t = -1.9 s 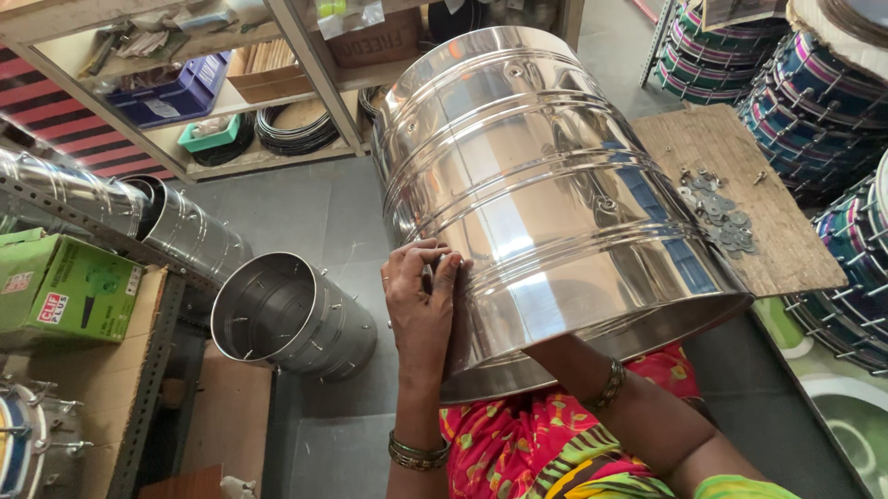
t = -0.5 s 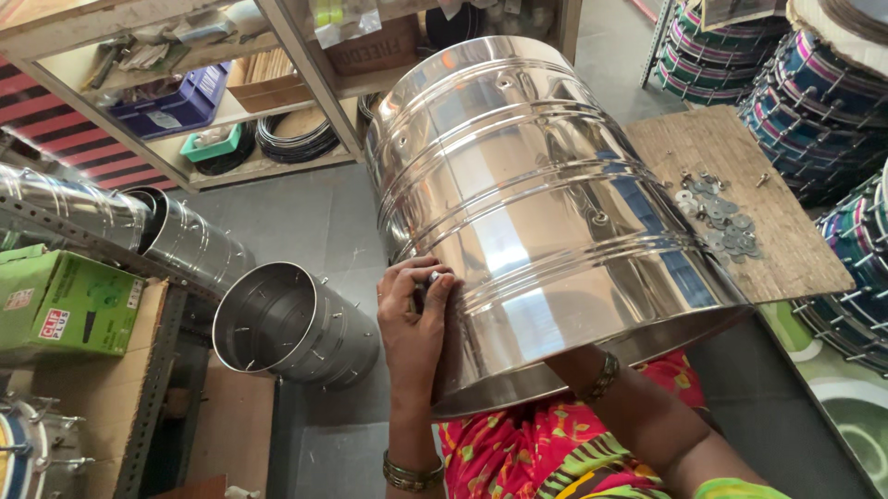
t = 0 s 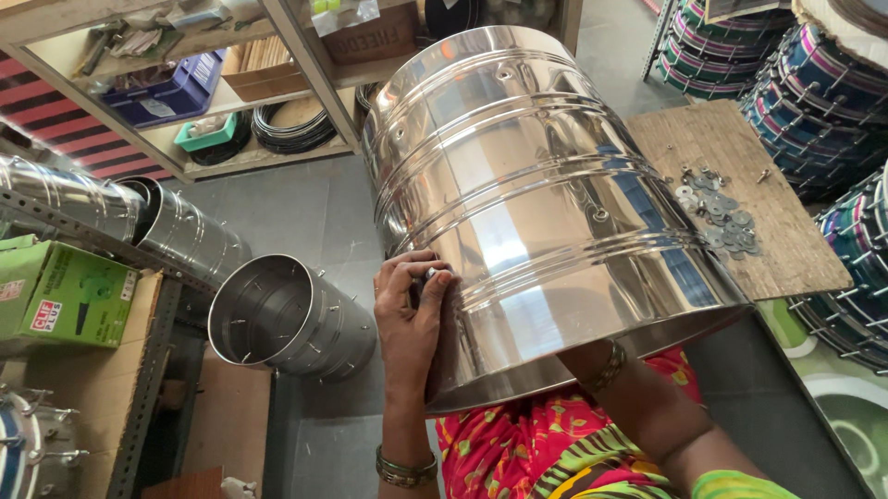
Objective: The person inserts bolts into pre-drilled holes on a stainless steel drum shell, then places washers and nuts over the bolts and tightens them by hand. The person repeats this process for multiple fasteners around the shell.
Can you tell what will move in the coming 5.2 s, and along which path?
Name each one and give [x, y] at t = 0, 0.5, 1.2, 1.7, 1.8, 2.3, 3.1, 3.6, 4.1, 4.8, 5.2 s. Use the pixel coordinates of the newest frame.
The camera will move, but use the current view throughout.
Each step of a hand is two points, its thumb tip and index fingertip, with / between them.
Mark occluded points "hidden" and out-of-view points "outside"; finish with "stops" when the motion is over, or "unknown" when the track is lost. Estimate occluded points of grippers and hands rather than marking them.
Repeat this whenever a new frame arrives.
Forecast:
large stainless steel drum shell: [527, 219] [527, 219] [519, 219] [512, 233] [516, 230] [498, 229] [526, 241] [518, 232] [547, 215] [548, 195] [465, 224]
chrome drum lug: [427, 276] [426, 277] [419, 298] [413, 314] [413, 314] [413, 314] [413, 314] [413, 314] [413, 314] hidden hidden
left hand: [446, 274]/[442, 268] [445, 274]/[440, 268] [427, 353]/[405, 317] [409, 409]/[383, 359] [409, 412]/[384, 359] [396, 404]/[376, 372] [407, 411]/[395, 397] [510, 413]/[444, 302] [574, 342]/[519, 260] [500, 291]/[471, 241] [358, 337]/[356, 297]

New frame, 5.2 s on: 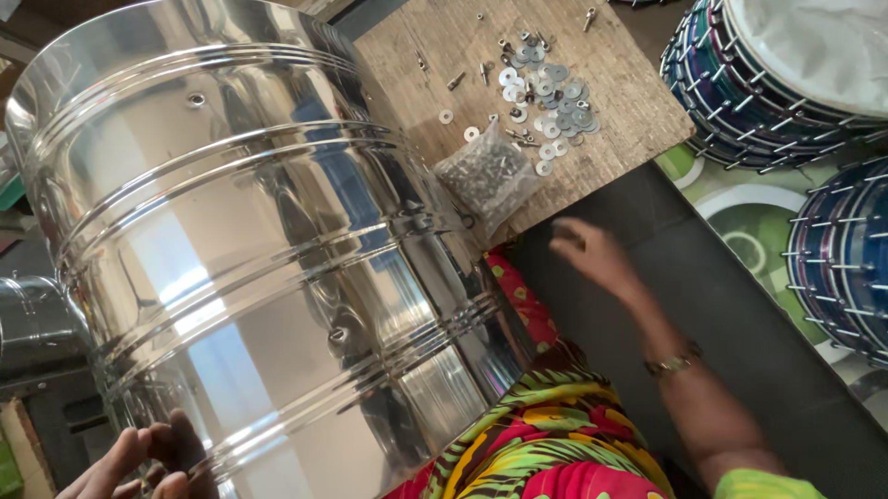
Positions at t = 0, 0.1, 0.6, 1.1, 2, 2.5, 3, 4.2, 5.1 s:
large stainless steel drum shell: [264, 256] [265, 257] [272, 257] [275, 268] [279, 281] [276, 291] [271, 298] [263, 302] [262, 303]
left hand: [162, 471]/[134, 434] [165, 489]/[146, 450] [164, 477]/[133, 435] [171, 465]/[125, 431] [179, 465]/[136, 433] [183, 458]/[135, 423] [177, 462]/[129, 426] [171, 462]/[119, 428] [167, 465]/[123, 430]
right hand: [552, 251]/[550, 227] [553, 226]/[554, 206] [529, 197]/[525, 186] [512, 185]/[520, 181] [506, 200]/[520, 200] [513, 206]/[517, 202] [523, 212]/[530, 211] [523, 205]/[524, 205] [514, 193]/[526, 195]

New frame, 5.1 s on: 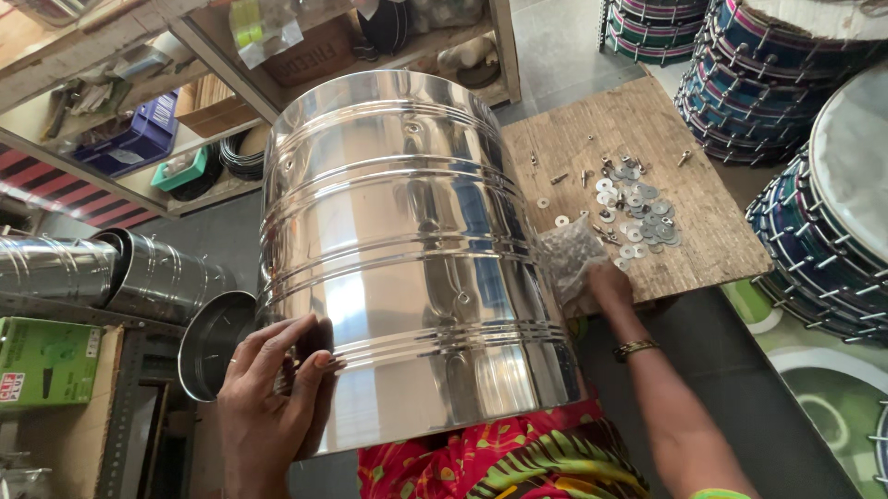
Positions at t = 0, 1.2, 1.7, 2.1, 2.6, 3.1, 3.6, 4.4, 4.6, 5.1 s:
large stainless steel drum shell: [413, 263] [369, 301] stops
chrome drum lug: hidden [228, 356] [218, 339] [249, 356] [254, 358] [262, 353] [261, 354] [260, 357] [258, 353] [251, 358]
small steel bolt: hidden [254, 345] [233, 327] hidden hidden hidden hidden [274, 342] [262, 342] [279, 336]
left hand: [324, 353]/[305, 319] [225, 364]/[222, 320] [222, 354]/[233, 333] [264, 360]/[243, 337] [256, 366]/[248, 358] [261, 361]/[257, 363] [263, 361]/[258, 365] [259, 365]/[257, 369] [259, 366]/[255, 369] [250, 367]/[246, 365]
right hand: [592, 265]/[603, 270] [261, 354]/[271, 338] [233, 324]/[253, 321] [252, 358]/[272, 348] [258, 341]/[285, 336] [270, 336]/[281, 333] [263, 339]/[271, 338] [269, 338]/[279, 336] [257, 343]/[257, 331] [278, 331]/[280, 326]

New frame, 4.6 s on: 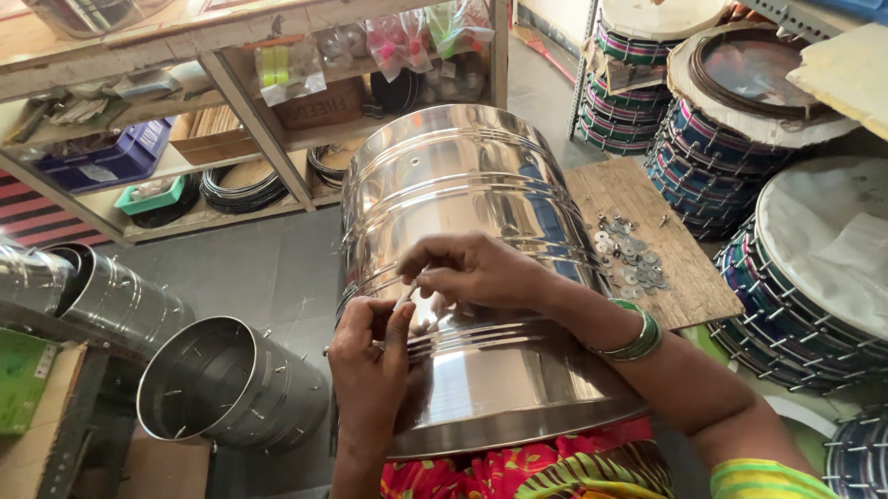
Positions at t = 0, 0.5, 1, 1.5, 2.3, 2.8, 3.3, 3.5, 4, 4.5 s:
right hand: [417, 282]/[405, 277] [422, 279]/[412, 279] [428, 271]/[425, 281] [425, 276]/[418, 285] [424, 275]/[420, 286] [422, 274]/[420, 287] [420, 278]/[411, 284] [428, 272]/[418, 279] [423, 274]/[420, 285] [422, 274]/[420, 288]

